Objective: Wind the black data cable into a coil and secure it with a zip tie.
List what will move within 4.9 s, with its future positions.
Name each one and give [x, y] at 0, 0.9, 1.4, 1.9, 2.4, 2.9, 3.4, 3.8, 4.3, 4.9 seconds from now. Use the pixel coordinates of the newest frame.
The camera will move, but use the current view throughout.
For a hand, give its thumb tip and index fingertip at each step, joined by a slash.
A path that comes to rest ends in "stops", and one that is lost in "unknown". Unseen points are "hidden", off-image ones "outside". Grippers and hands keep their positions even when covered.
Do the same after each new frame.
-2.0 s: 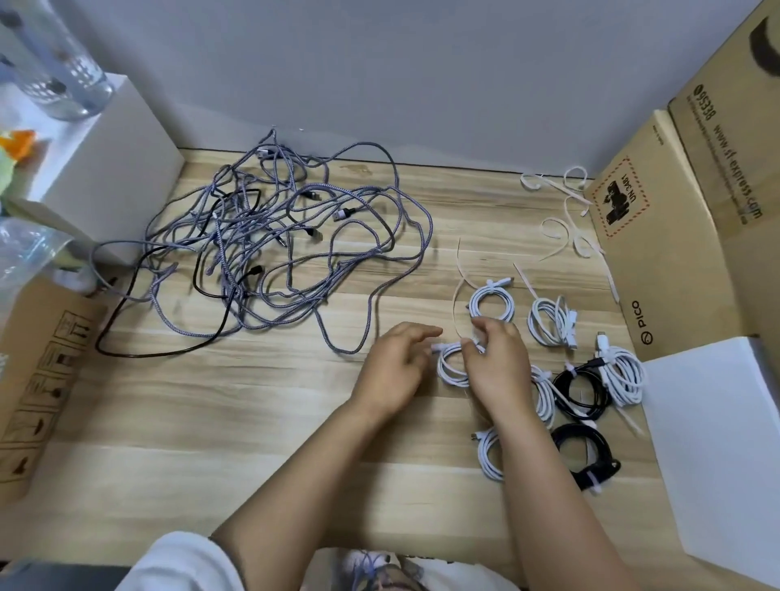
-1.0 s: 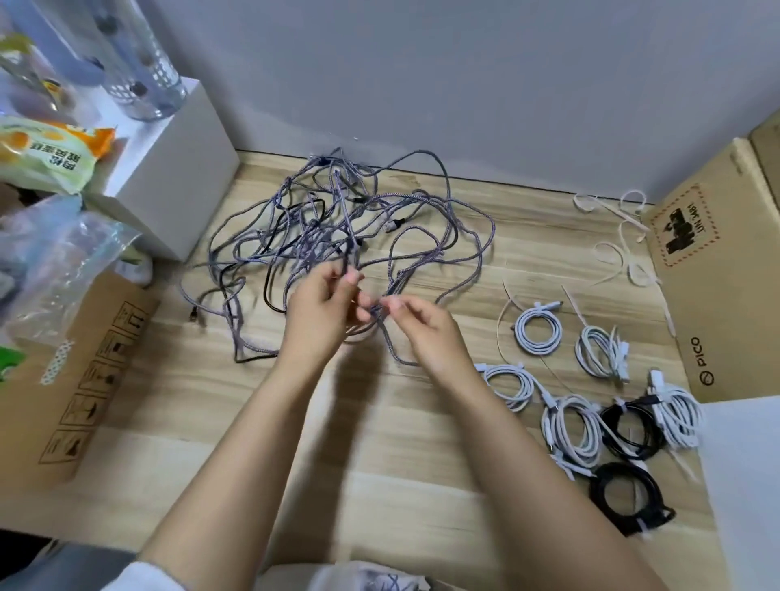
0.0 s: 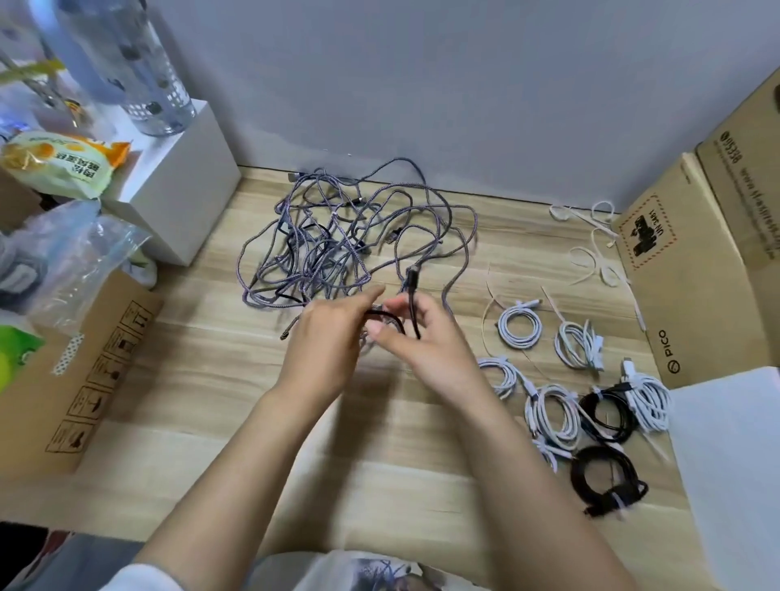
black data cable: [396, 319] [395, 282] [367, 324] [390, 288] [397, 292] [466, 335] [496, 365] [443, 411] [429, 464] [423, 534]
left hand: [364, 320]/[383, 276] [281, 268]/[267, 261] [373, 284]/[391, 286] [272, 240]/[282, 244] [368, 274]/[321, 228] [378, 313]/[380, 323] [366, 335]/[369, 360] [345, 317]/[365, 331] [418, 353]/[410, 391] [399, 306]/[426, 318]
right hand: [363, 327]/[383, 313] [463, 275]/[491, 327] [348, 303]/[365, 315] [406, 267]/[436, 317] [357, 309]/[382, 316] [454, 306]/[462, 351] [500, 323]/[509, 373] [394, 452]/[424, 464] [450, 339]/[436, 318] [391, 406]/[391, 446]

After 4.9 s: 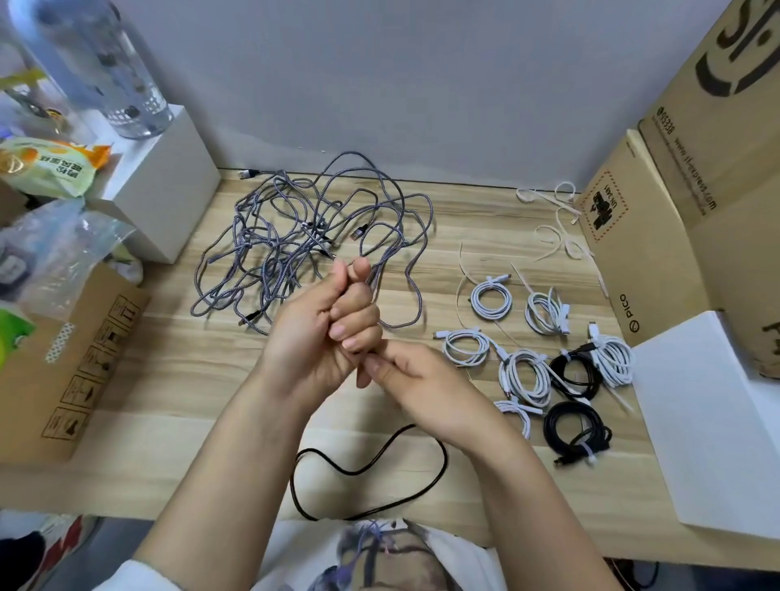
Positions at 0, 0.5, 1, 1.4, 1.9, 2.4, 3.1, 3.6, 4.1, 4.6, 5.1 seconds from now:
black data cable: [384, 448] [381, 430] [406, 416] [422, 456] [356, 373] [384, 366] [355, 340] [390, 363] [376, 342] [369, 305] [373, 368]
left hand: [360, 264]/[382, 269] [388, 332]/[407, 347] [410, 313]/[397, 370] [396, 275]/[438, 263] [379, 309]/[389, 295] [403, 321]/[415, 400] [356, 265]/[392, 252] [407, 313]/[404, 416] [398, 311]/[396, 370] [403, 297]/[410, 267] [406, 305]/[408, 406]
right hand: [361, 359]/[359, 389] [358, 378]/[362, 385] [386, 330]/[412, 330] [374, 352]/[373, 372] [343, 384]/[351, 407] [381, 342]/[414, 345] [346, 374]/[350, 411] [375, 358]/[399, 365] [407, 309]/[406, 334] [366, 367]/[365, 383] [375, 358]/[406, 356]

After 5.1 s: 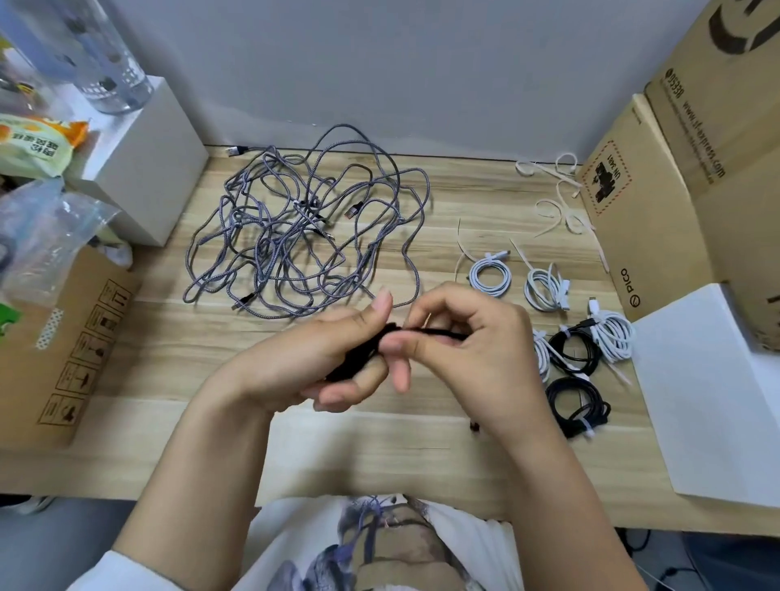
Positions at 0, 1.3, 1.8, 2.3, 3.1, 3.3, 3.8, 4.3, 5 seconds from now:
black data cable: [368, 349] [425, 347] [455, 317] [437, 222] [420, 204] [407, 206] [386, 238] [398, 267] [397, 272]
white zip tie: [548, 213] [548, 213] [548, 213] [548, 213] [514, 227] [504, 188] [401, 274] [412, 308] [408, 348]
left hand: [401, 282]/[404, 386] [455, 339]/[421, 417] [489, 262]/[419, 364] [427, 200]/[430, 234] [410, 188]/[409, 214] [397, 190]/[396, 218] [397, 240]/[390, 259] [403, 282]/[391, 299] [406, 286]/[387, 308]
right hand: [370, 337]/[402, 335] [386, 399]/[400, 307] [421, 294]/[424, 355] [440, 137]/[442, 215] [533, 216]/[523, 209] [517, 182]/[502, 175] [402, 243]/[407, 240] [401, 307]/[406, 294] [402, 300]/[396, 310]

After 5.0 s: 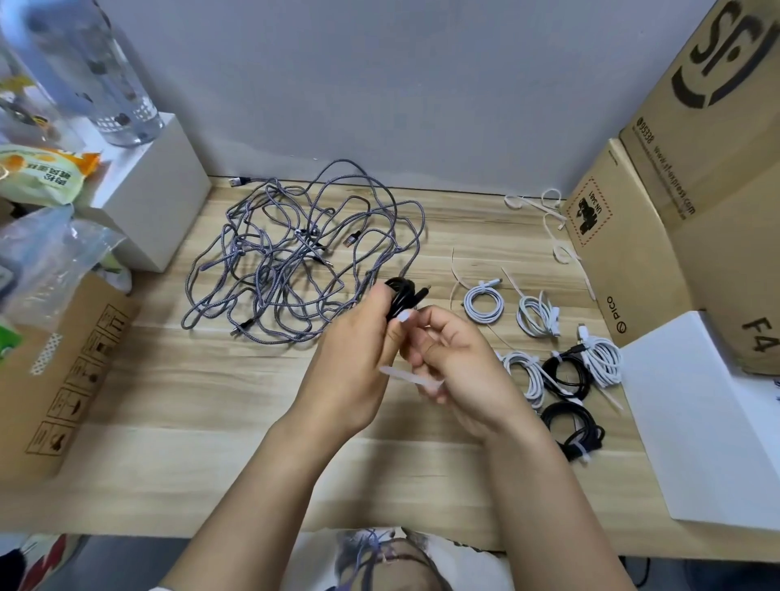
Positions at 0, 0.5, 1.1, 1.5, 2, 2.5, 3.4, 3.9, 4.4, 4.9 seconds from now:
black data cable: [402, 299] [392, 287] [389, 289] [386, 287] [387, 291] [392, 283] [397, 283] [399, 293] [412, 347] [435, 373]
white zip tie: [412, 372] [415, 364] [392, 389] [393, 388] [352, 342] [390, 304] [399, 303] [397, 308] [421, 372] [431, 398]
left hand: [411, 312]/[394, 333] [411, 300]/[397, 292] [407, 293]/[392, 280] [395, 294]/[399, 301] [396, 294]/[406, 316] [397, 285]/[408, 322] [403, 288]/[413, 316] [400, 301]/[392, 325] [425, 357]/[421, 355] [435, 332]/[431, 404]
right hand: [405, 326]/[400, 335] [429, 302]/[431, 324] [398, 313]/[413, 341] [401, 317]/[398, 337] [398, 336]/[397, 327] [402, 300]/[414, 320] [418, 301]/[439, 333] [406, 299]/[431, 335] [391, 320]/[405, 314] [398, 323]/[411, 334]

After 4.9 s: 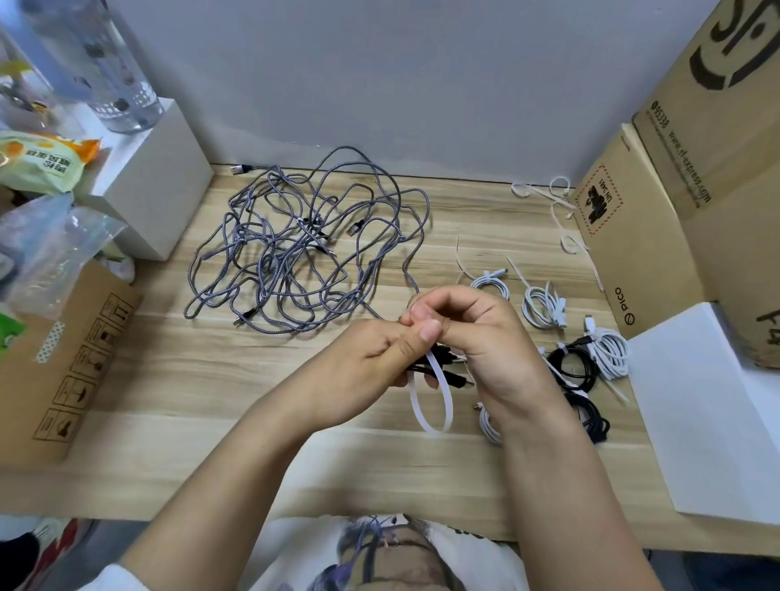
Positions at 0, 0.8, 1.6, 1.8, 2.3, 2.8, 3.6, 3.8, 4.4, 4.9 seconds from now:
black data cable: [436, 364] [402, 332] [409, 305] [417, 308] [421, 315] [419, 334] [409, 320] [394, 314] [399, 334] [349, 318]
white zip tie: [431, 390] [404, 340] [429, 328] [429, 331] [441, 337] [435, 340] [446, 280] [409, 271] [386, 270] [341, 313]
left hand: [437, 323]/[432, 397] [398, 354]/[398, 360] [425, 321]/[411, 339] [445, 323]/[422, 341] [434, 350]/[426, 349] [458, 357]/[421, 372] [437, 351]/[454, 324] [380, 275]/[441, 291] [390, 285]/[411, 301] [331, 278]/[356, 286]
right hand: [399, 314]/[413, 325] [427, 300]/[426, 322] [497, 264]/[494, 283] [490, 278]/[498, 300] [472, 316]/[507, 327] [452, 344]/[480, 359] [452, 272]/[470, 247] [424, 289]/[444, 261] [397, 279]/[403, 295] [358, 330]/[356, 348]

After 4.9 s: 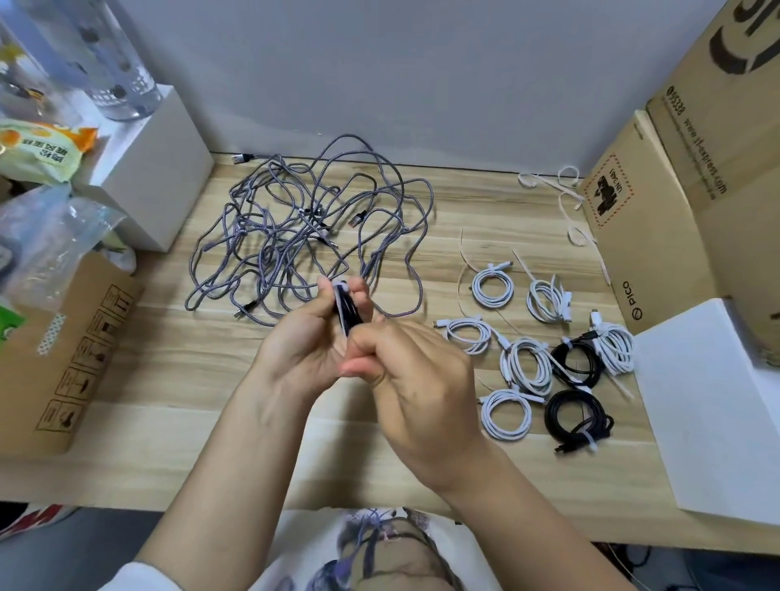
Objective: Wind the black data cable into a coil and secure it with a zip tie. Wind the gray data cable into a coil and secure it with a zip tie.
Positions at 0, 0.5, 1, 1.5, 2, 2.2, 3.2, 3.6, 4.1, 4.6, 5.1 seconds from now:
black data cable: [349, 312] [360, 316] [446, 378] [449, 384] [432, 382] stops
white zip tie: [341, 307] [316, 401] [416, 382] [423, 391] [411, 378] stops
gray braided data cable: [310, 232] [310, 232] [310, 232] [310, 232] [310, 230] [305, 231] [292, 243] [272, 235] [208, 230] [225, 246] [209, 247]
left hand: [332, 270]/[357, 279] [354, 277]/[360, 310] [418, 348]/[434, 365] [423, 354]/[440, 374] [347, 336]/[360, 339] [358, 305]/[361, 314] [213, 306]/[216, 299] [218, 267]/[216, 276] [264, 338]/[250, 343] [144, 246]/[153, 238] [227, 269]/[247, 268]
right hand: [356, 327]/[354, 344] [392, 303]/[402, 293] [456, 368]/[451, 358] [462, 358]/[461, 356] [397, 294]/[404, 285] [383, 277]/[368, 274] [399, 282]/[388, 289] [360, 290]/[357, 295] [278, 268]/[274, 281] [250, 291]/[228, 301] [223, 285]/[226, 313]

